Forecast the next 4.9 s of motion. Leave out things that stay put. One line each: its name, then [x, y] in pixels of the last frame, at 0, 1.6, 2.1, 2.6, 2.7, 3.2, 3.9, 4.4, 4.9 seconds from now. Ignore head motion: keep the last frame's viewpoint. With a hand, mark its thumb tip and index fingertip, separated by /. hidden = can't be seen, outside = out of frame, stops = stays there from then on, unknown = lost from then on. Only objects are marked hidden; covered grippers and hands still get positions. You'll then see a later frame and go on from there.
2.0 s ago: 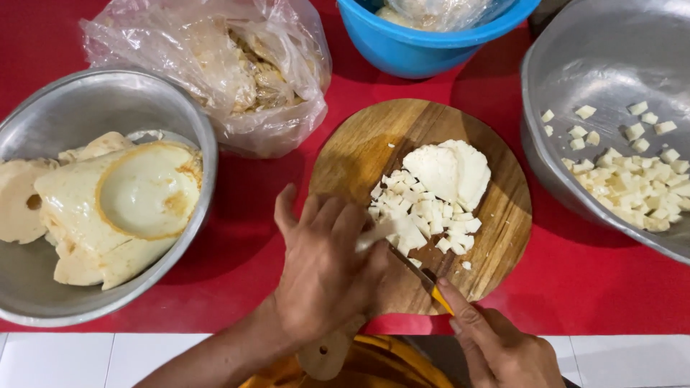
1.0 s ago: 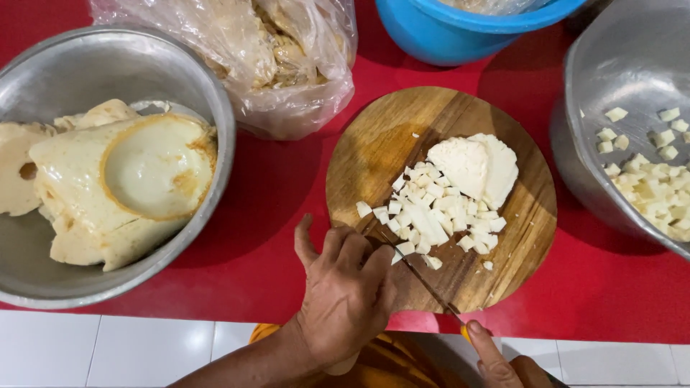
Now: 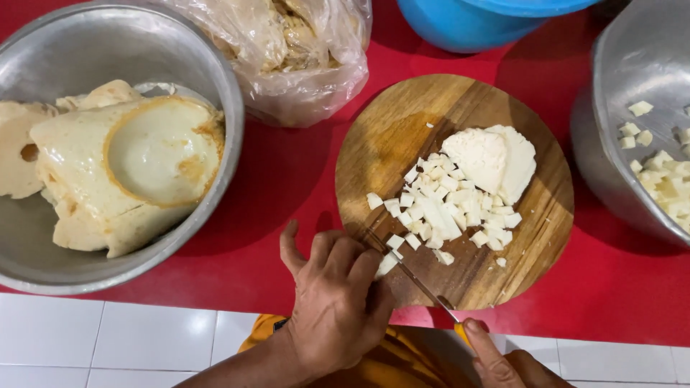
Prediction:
knife with yellow handle: [440, 304] [420, 293] [452, 313] [477, 328] [481, 331] [439, 258] [454, 306] [447, 301] [441, 295]
white bamboo shoot strip: [433, 218] [433, 218] [437, 219] [440, 221] [434, 209] [412, 245] [406, 247] [397, 255] [388, 259]
left hand: [380, 283]/[374, 272] [383, 277]/[369, 271] [417, 228]/[438, 218] [401, 223]/[417, 212] [408, 206]/[424, 199] [404, 256]/[397, 248] [395, 256]/[385, 260] [400, 269]/[381, 268] [393, 277]/[373, 262]
right hand: [482, 352]/[467, 317] [471, 355]/[455, 307] unknown

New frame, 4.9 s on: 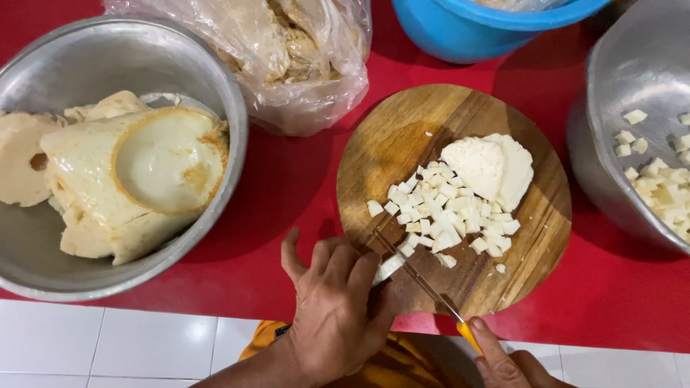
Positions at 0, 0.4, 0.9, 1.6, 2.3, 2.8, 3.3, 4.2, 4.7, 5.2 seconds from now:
knife with yellow handle: [442, 302] [429, 296] [431, 314] [423, 299] [546, 287] [522, 300] [498, 313] [463, 279] [442, 259] [459, 304]
white bamboo shoot strip: hidden hidden hidden hidden hidden hidden hidden [457, 167] [410, 240] [406, 248]
left hand: [394, 285]/[374, 270] [388, 284]/[372, 276] [377, 285]/[367, 290] [381, 276]/[367, 285] [409, 224]/[443, 219] [294, 202]/[295, 201] [411, 211]/[433, 188] [459, 178]/[457, 170] [401, 251]/[402, 238] [402, 261]/[399, 245]
right hand: [486, 370]/[477, 326] [475, 357]/[460, 314] [476, 353]/[462, 320] [470, 343]/[456, 315] [584, 366]/[586, 310] unknown

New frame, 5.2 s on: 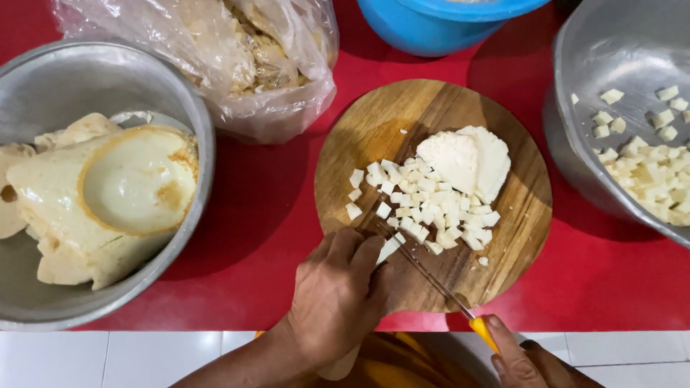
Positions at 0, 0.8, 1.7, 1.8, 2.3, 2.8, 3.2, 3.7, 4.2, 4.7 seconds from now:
knife with yellow handle: [452, 297] [432, 294] [422, 301] [418, 299] [419, 311] [423, 255] [428, 266] [420, 231] [440, 262] [443, 292]
white bamboo shoot slice: [450, 160] [450, 160] [450, 160] [450, 160] [450, 160] [460, 161] [453, 145] [409, 219] [378, 235] [392, 245]
white bamboo shoot strip: [388, 248] [374, 261] [368, 267] [368, 267] hidden hidden hidden hidden hidden hidden
left hand: [384, 262]/[381, 246] [367, 277]/[361, 270] [364, 278]/[358, 274] [363, 277]/[360, 271] [350, 210]/[356, 177] [431, 166]/[471, 136] [435, 145]/[449, 136] [368, 230]/[381, 212] [372, 264]/[371, 224] [400, 268]/[391, 235]
right hand: [498, 371]/[494, 318] [486, 334]/[467, 307] [473, 356]/[460, 316] [469, 354]/[454, 316] [473, 347]/[461, 316] [483, 309]/[462, 259] [475, 318]/[471, 281] [474, 291]/[460, 240] [475, 353]/[476, 287] [463, 376]/[463, 321]

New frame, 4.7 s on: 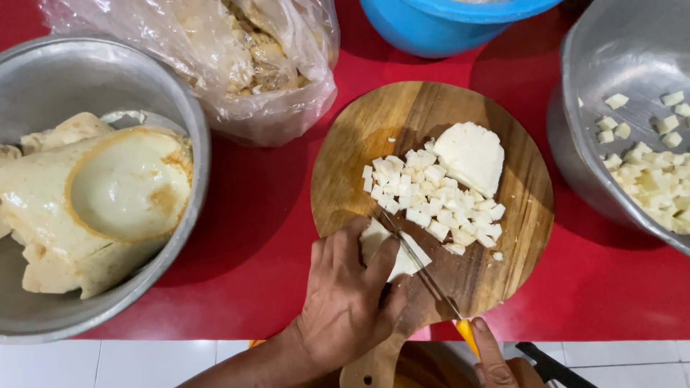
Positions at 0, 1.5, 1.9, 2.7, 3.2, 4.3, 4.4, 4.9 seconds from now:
knife with yellow handle: [442, 295] [426, 261] [428, 290] [418, 292] [443, 283] [426, 305] [425, 307] [461, 290]
white bamboo shoot slice: [395, 252] [383, 257] [384, 255] [375, 264] [376, 271] [372, 274] stops
left hand: [402, 276]/[393, 242] [392, 283]/[374, 242] [383, 276]/[372, 249] [379, 277]/[367, 261] [375, 281]/[365, 275] [373, 285]/[362, 282] [371, 286]/[359, 287] [375, 290]/[366, 265]
right hand: [462, 380]/[462, 325] [475, 326]/[464, 286] [474, 361]/[457, 328] [467, 332]/[466, 309] [491, 356]/[477, 307] unknown

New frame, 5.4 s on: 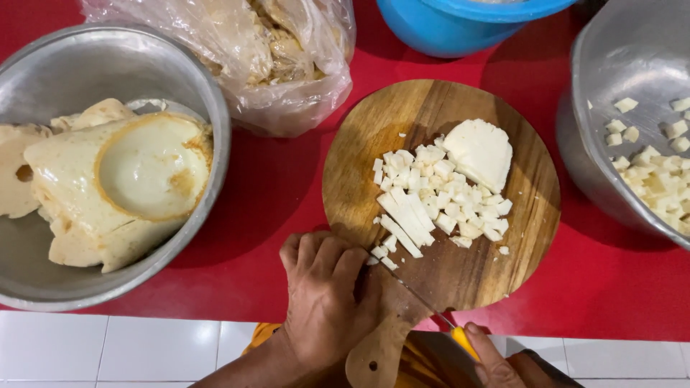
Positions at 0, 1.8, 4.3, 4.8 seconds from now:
knife with yellow handle: [433, 310] [431, 321] [448, 335] [459, 329]
white bamboo shoot strip: [401, 236] [373, 199] [387, 273] hidden
left hand: [373, 265]/[362, 263] [360, 200]/[364, 199] [386, 283]/[375, 277] [395, 221]/[413, 202]
right hand: [468, 348]/[488, 358] [482, 368]/[475, 322] [479, 364]/[485, 385] [500, 383]/[506, 332]

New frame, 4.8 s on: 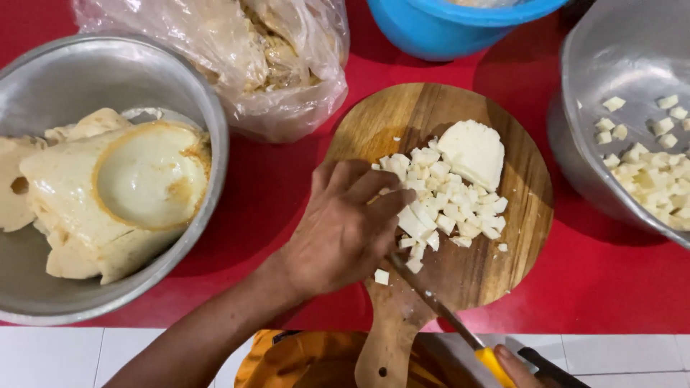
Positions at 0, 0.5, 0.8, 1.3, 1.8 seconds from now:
knife with yellow handle: [458, 327] [435, 312] [457, 293] [466, 310] [450, 302]
white bamboo shoot strip: [409, 221] [407, 227] [416, 219] [401, 259] [393, 263]
left hand: [392, 220]/[409, 202] [395, 229]/[402, 214] [410, 220]/[403, 217] [393, 284]/[397, 267] [385, 279]/[388, 264]
right hand: [500, 378]/[504, 327] [476, 371]/[469, 329] [502, 361]/[486, 306] [507, 376]/[506, 328] [503, 370]/[487, 327]

